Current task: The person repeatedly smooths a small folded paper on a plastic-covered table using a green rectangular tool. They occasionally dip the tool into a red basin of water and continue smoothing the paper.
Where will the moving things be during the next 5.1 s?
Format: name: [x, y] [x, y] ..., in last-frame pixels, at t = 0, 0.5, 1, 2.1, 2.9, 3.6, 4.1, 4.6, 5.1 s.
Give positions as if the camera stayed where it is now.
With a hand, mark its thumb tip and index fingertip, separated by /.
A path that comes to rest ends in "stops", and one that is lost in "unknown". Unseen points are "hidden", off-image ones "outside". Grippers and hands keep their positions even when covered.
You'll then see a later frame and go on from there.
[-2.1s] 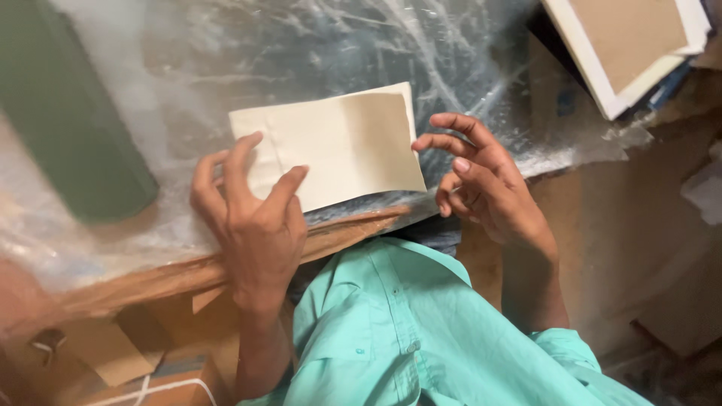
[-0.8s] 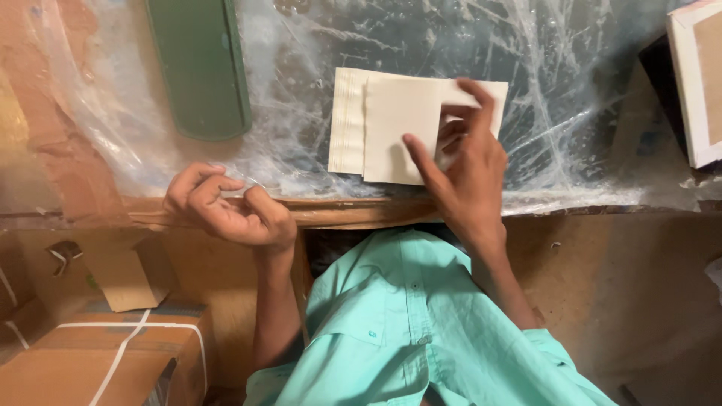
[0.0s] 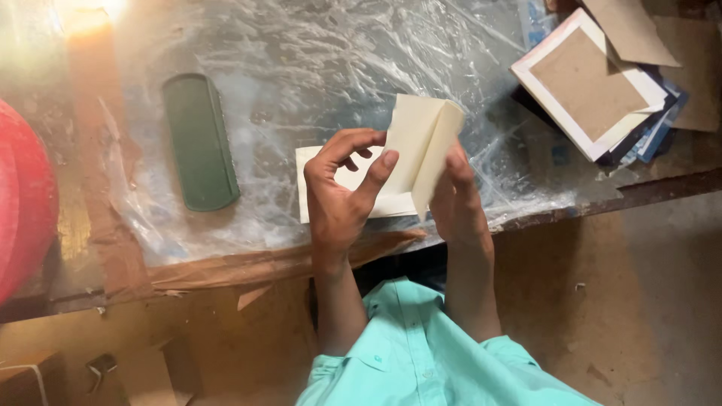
green rectangular brush: [200, 142] [200, 142] [200, 142] [200, 142] [200, 142] [260, 188] [496, 166] [201, 184] [206, 184]
cream paper sheet: [420, 152] [382, 132] [253, 143] hidden hidden hidden hidden hidden hidden
cream paper sheet: hidden hidden [408, 181] [371, 191] [371, 191] [358, 186] [358, 186] [358, 186] [336, 188]
left hand: [393, 158]/[385, 142] [331, 140]/[341, 132] [196, 178]/[196, 162] [350, 213]/[309, 171] [246, 196]/[193, 159] [305, 232]/[283, 191] [487, 218]/[498, 172] [226, 218]/[190, 189] [228, 259]/[202, 248]
right hand: [456, 154]/[427, 126] [414, 151]/[465, 102] [435, 177]/[429, 175] [424, 188]/[432, 189] [419, 190]/[429, 172] [364, 274]/[379, 217] [338, 280]/[325, 229] [409, 217]/[430, 179] [382, 203]/[394, 171]

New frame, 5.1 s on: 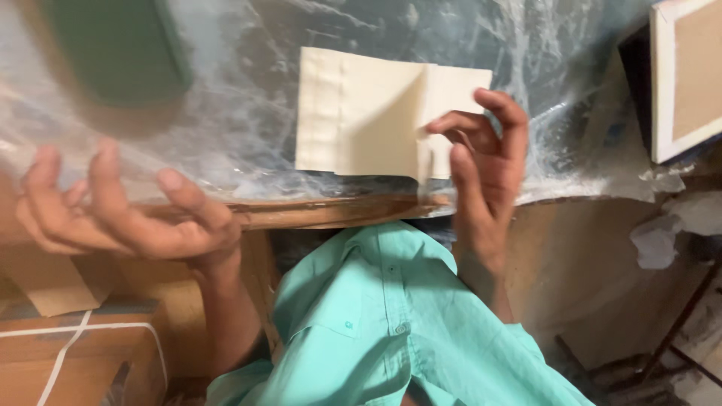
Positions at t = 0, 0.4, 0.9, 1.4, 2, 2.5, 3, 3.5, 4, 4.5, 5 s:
green rectangular brush: [113, 28] [113, 28] [113, 28] outside [278, 35] [564, 75] outside outside stops
cream paper sheet: [395, 118] [378, 118] hidden hidden hidden hidden hidden hidden hidden hidden hidden
cream paper sheet: hidden hidden [407, 128] [406, 103] [394, 106] [409, 100] [409, 100] [404, 106] [373, 105] [378, 119] hidden
left hand: [162, 176]/[106, 148] [148, 183]/[99, 154] [122, 157]/[70, 126] outside [325, 113]/[317, 8] [531, 151]/[588, 87] [183, 20]/outside [109, 98]/outside [88, 142]/outside [67, 152]/outside [104, 69]/outside
right hand: [434, 138]/[468, 90] [381, 140]/[436, 101] [399, 143]/[409, 43] [445, 140]/[491, 78] [421, 146]/[481, 76] [379, 206]/[390, 141] [577, 133]/[540, 119] [510, 117]/[498, 101] [373, 113]/[392, 97] [383, 134]/[406, 134] [394, 128]/[424, 40]

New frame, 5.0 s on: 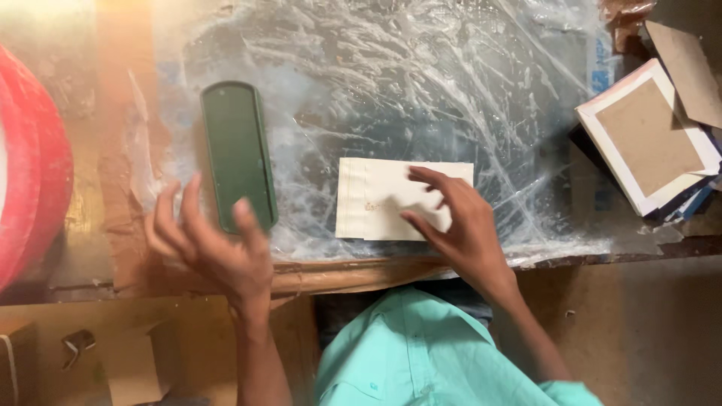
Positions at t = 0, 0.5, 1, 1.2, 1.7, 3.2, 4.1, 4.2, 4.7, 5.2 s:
green rectangular brush: [238, 156] [437, 178] [463, 184] [517, 180] [241, 115] [229, 165] [229, 165] [203, 147] [363, 122] [434, 177]
cream paper sheet with stain: [415, 201] [392, 188] [454, 196] [454, 196] [454, 196] [396, 199] hidden hidden hidden hidden
cream paper sheet: hidden hidden hidden hidden hidden hidden [399, 205] [399, 205] [404, 208] [385, 190]
left hand: [248, 199]/[198, 180] [425, 216]/[447, 162] [457, 232]/[475, 183] [502, 228]/[526, 178] [269, 164]/[245, 111] [216, 261]/[183, 245] [219, 204]/[170, 190] [243, 174]/[167, 141] [380, 166]/[384, 119] [424, 211]/[438, 166]
right hand: [405, 215]/[412, 165] [442, 229]/[467, 189] [379, 289]/[394, 215] [395, 283]/[400, 225] [546, 196]/[509, 198] [412, 204]/[431, 191] [437, 217]/[432, 186] [458, 211]/[458, 178] [443, 229]/[463, 188] [547, 263]/[536, 229]

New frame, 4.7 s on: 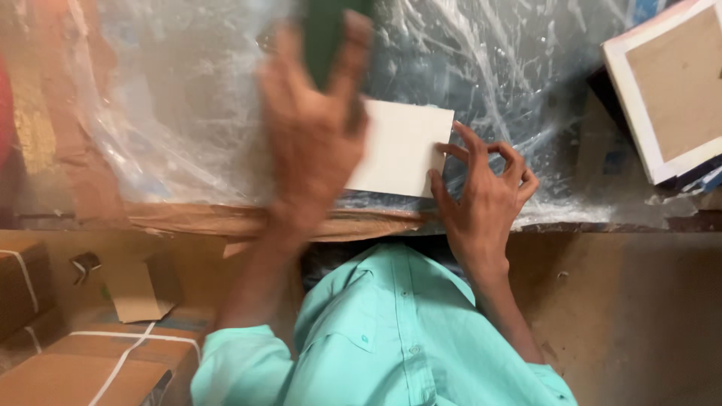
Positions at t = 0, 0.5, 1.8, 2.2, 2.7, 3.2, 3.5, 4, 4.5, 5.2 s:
green rectangular brush: [331, 34] [420, 111] [271, 82] [271, 82] [271, 82] [352, 98] [290, 145] [543, 162] [220, 84] [192, 105]
cream paper sheet: [389, 149] [368, 126] [498, 157] [402, 185] [398, 159] [393, 159] [404, 170] [404, 170] [404, 170] [358, 169]
left hand: [365, 97]/[359, 30] [416, 154]/[430, 98] [422, 173]/[407, 138] [345, 191]/[330, 187] [339, 156]/[318, 154] [362, 169]/[364, 109] [323, 188]/[313, 135] [497, 201]/[531, 148] [239, 137]/[209, 93] [295, 211]/[304, 182]
right hand: [436, 176]/[462, 128] [538, 224]/[537, 182] [497, 197]/[509, 177] [446, 206]/[451, 187] [431, 168]/[459, 155] [427, 188]/[452, 148] [383, 254]/[395, 195] [307, 277]/[312, 197] [509, 193]/[480, 178] [371, 184]/[372, 157]

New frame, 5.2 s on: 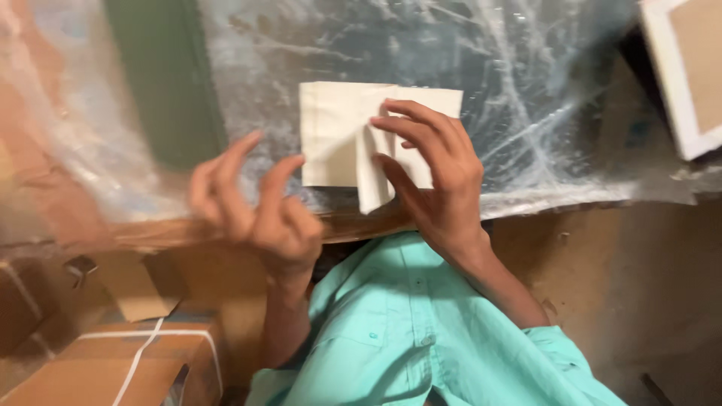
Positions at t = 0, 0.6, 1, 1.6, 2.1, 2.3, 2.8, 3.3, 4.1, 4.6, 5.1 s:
cream paper sheet: [367, 141] [355, 131] [354, 136] [386, 145] [410, 140] [406, 143] [406, 135] [420, 136] [420, 173] [397, 143] [363, 161]
left hand: [292, 192]/[300, 157] [234, 206]/[235, 190] [229, 202]/[231, 184] [344, 180]/[346, 155] [378, 169]/[383, 153] [379, 166]/[387, 147] [380, 160]/[373, 153] [388, 168]/[383, 143] [379, 160]/[381, 152] [383, 152]/[385, 146] [323, 138]/[316, 131]
right hand: [380, 156]/[381, 123] [423, 134]/[432, 104] [349, 159]/[406, 92] [413, 120]/[393, 84] [460, 107]/[401, 91] [463, 136]/[402, 72] [412, 150]/[410, 72] [401, 153]/[425, 80] [403, 173]/[413, 142] [418, 134]/[481, 102] [490, 141]/[469, 157]

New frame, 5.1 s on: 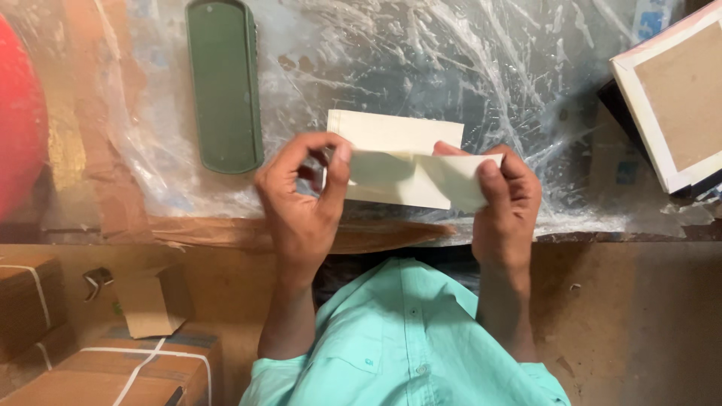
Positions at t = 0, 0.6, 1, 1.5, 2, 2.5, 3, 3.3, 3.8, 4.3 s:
green rectangular brush: [224, 86] [224, 86] [224, 86] [224, 86] [224, 86] [216, 55] [314, 129] [432, 127] [412, 60] [215, 77]
cream paper sheet: [381, 169] [303, 106] hidden hidden hidden hidden hidden hidden hidden hidden
cream paper sheet: [463, 180] [476, 149] [513, 138] [418, 181] [398, 159] [393, 155] [395, 155] [375, 132] [375, 132] [382, 145]
left hand: [351, 147]/[345, 144] [289, 126]/[294, 133] unknown
right hand: [487, 162]/[470, 178] [582, 149]/[549, 138] [547, 166]/[541, 131] [445, 171]/[461, 145] [428, 159]/[449, 141] [425, 168]/[459, 118] [419, 193]/[460, 134] [324, 249]/[326, 177] [499, 189]/[515, 153] [446, 159]/[462, 143]

